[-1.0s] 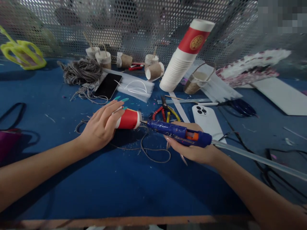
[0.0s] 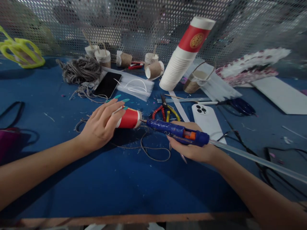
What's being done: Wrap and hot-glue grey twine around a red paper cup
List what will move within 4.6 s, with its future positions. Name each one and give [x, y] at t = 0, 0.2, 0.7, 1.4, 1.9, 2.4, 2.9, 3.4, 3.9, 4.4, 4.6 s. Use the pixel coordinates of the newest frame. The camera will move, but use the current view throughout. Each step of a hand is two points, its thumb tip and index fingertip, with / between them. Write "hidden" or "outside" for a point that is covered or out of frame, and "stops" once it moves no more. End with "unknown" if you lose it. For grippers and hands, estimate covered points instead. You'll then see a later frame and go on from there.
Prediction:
blue hot glue gun: [177, 132] [177, 132] [175, 134] [179, 132] [180, 132] [180, 131] [180, 131] [180, 131] [181, 128] [173, 116] [176, 118]
left hand: [116, 119]/[125, 111] [115, 119]/[126, 110] [114, 119]/[125, 110] [117, 120]/[127, 112] [117, 121]/[125, 115] [119, 123]/[125, 121] [120, 126]/[126, 124] [121, 127]/[126, 126] [120, 126]/[126, 125] [112, 121]/[122, 108] [113, 121]/[122, 108]
right hand: [167, 137]/[176, 141] [168, 140]/[176, 142] [167, 141]/[175, 144] [169, 138]/[176, 140] [169, 138]/[175, 140] [169, 138]/[177, 140] [170, 138]/[177, 139] [169, 138]/[177, 139] [170, 136]/[177, 138] [168, 132]/[177, 114] [180, 130]/[179, 105]

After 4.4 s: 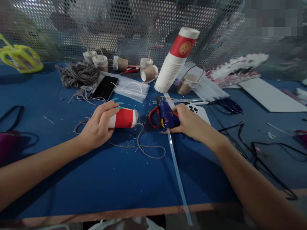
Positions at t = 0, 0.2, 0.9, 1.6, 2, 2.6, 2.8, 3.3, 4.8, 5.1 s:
blue hot glue gun: [167, 116] [170, 117] [170, 120] [170, 123] stops
strand of grey twine: [139, 145] [139, 145] [153, 143] [160, 141] [156, 142] stops
left hand: [110, 121]/[120, 109] [111, 122]/[119, 109] [113, 118]/[113, 103] [113, 120]/[119, 104] [112, 121]/[121, 107] [112, 120]/[121, 105] [112, 120]/[118, 104] [113, 119]/[116, 102] [112, 122]/[122, 108] [112, 122]/[123, 109]
right hand: [163, 131]/[171, 114] [174, 129]/[172, 106] [133, 113]/[152, 132] [133, 101]/[147, 110] [172, 49]/[172, 61] [176, 91]/[174, 84] [161, 69]/[162, 82] [138, 118]/[153, 118] [131, 103]/[144, 110] [132, 104]/[144, 110]

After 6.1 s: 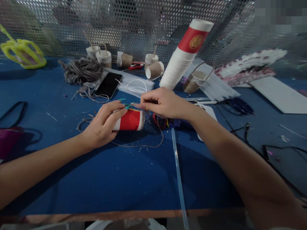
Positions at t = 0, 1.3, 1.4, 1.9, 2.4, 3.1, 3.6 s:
left hand: [118, 121]/[128, 109] [120, 123]/[127, 109] [121, 123]/[126, 109] [127, 128]/[129, 106] [127, 128]/[132, 110] [125, 128]/[132, 115] [124, 128]/[131, 117]
right hand: [136, 106]/[150, 110] [133, 111]/[149, 113] [133, 110]/[149, 113] [135, 106]/[150, 110] [138, 109]/[150, 113] [140, 111]/[153, 113] [138, 112]/[152, 114]

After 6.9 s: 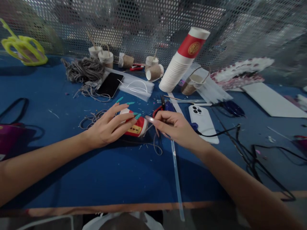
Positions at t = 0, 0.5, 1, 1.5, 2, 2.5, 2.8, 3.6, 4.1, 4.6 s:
red and white paper cup: [134, 125] [136, 130] [136, 130] [136, 130] [135, 129] [130, 116] [132, 120] [132, 122] [129, 116] [129, 117]
blue hot glue gun: [171, 109] [171, 109] [171, 109] [171, 109] [171, 109] [171, 109] [171, 109] [171, 109] [171, 109] [175, 119]
left hand: [123, 124]/[136, 121] [127, 129]/[137, 126] [127, 130]/[137, 126] [126, 129]/[139, 125] [125, 129]/[139, 124] [126, 122]/[133, 106] [126, 124]/[133, 111] [122, 125]/[134, 123] [121, 120]/[130, 110] [118, 119]/[129, 115]
right hand: [148, 121]/[159, 130] [146, 123]/[155, 130] [147, 122]/[153, 129] [150, 120]/[159, 128] [151, 119]/[155, 126] [161, 118]/[159, 115] [158, 117]/[153, 109] [156, 114]/[158, 128] [147, 140]/[148, 135] [183, 133]/[180, 121]

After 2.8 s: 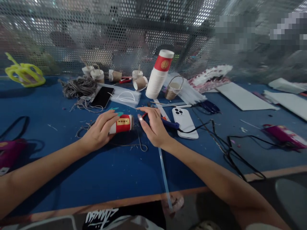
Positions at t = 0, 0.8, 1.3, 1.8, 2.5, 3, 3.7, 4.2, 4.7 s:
blue hot glue gun: [166, 123] [166, 123] [166, 123] [159, 120] [160, 109] [156, 123] stops
left hand: [117, 129]/[120, 117] [112, 129]/[121, 126] [112, 126]/[117, 116] [109, 125]/[117, 120] [111, 123]/[120, 116] stops
right hand: [141, 120]/[137, 113] [138, 117]/[143, 128] [133, 139]/[135, 136] [166, 132]/[164, 122] [154, 121]/[157, 115] [148, 130]/[152, 130] [150, 133]/[154, 131] [151, 133]/[155, 131] [153, 135]/[157, 134]

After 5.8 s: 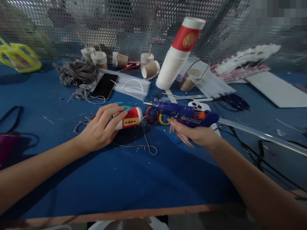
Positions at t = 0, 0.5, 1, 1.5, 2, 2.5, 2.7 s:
blue hot glue gun: [185, 113] [178, 119] [177, 119] [177, 121] [177, 123] [183, 111] [171, 110]
left hand: [119, 124]/[127, 111] [116, 123]/[128, 114] [117, 124]/[130, 116] [117, 124]/[130, 114] [117, 123]/[130, 113] [116, 122]/[126, 112] [113, 122]/[125, 113]
right hand: [166, 123]/[171, 127] [168, 130]/[172, 126] [169, 132]/[171, 128] [169, 134]/[174, 130] [171, 137]/[174, 132] [168, 120]/[180, 117] [164, 130]/[182, 110]

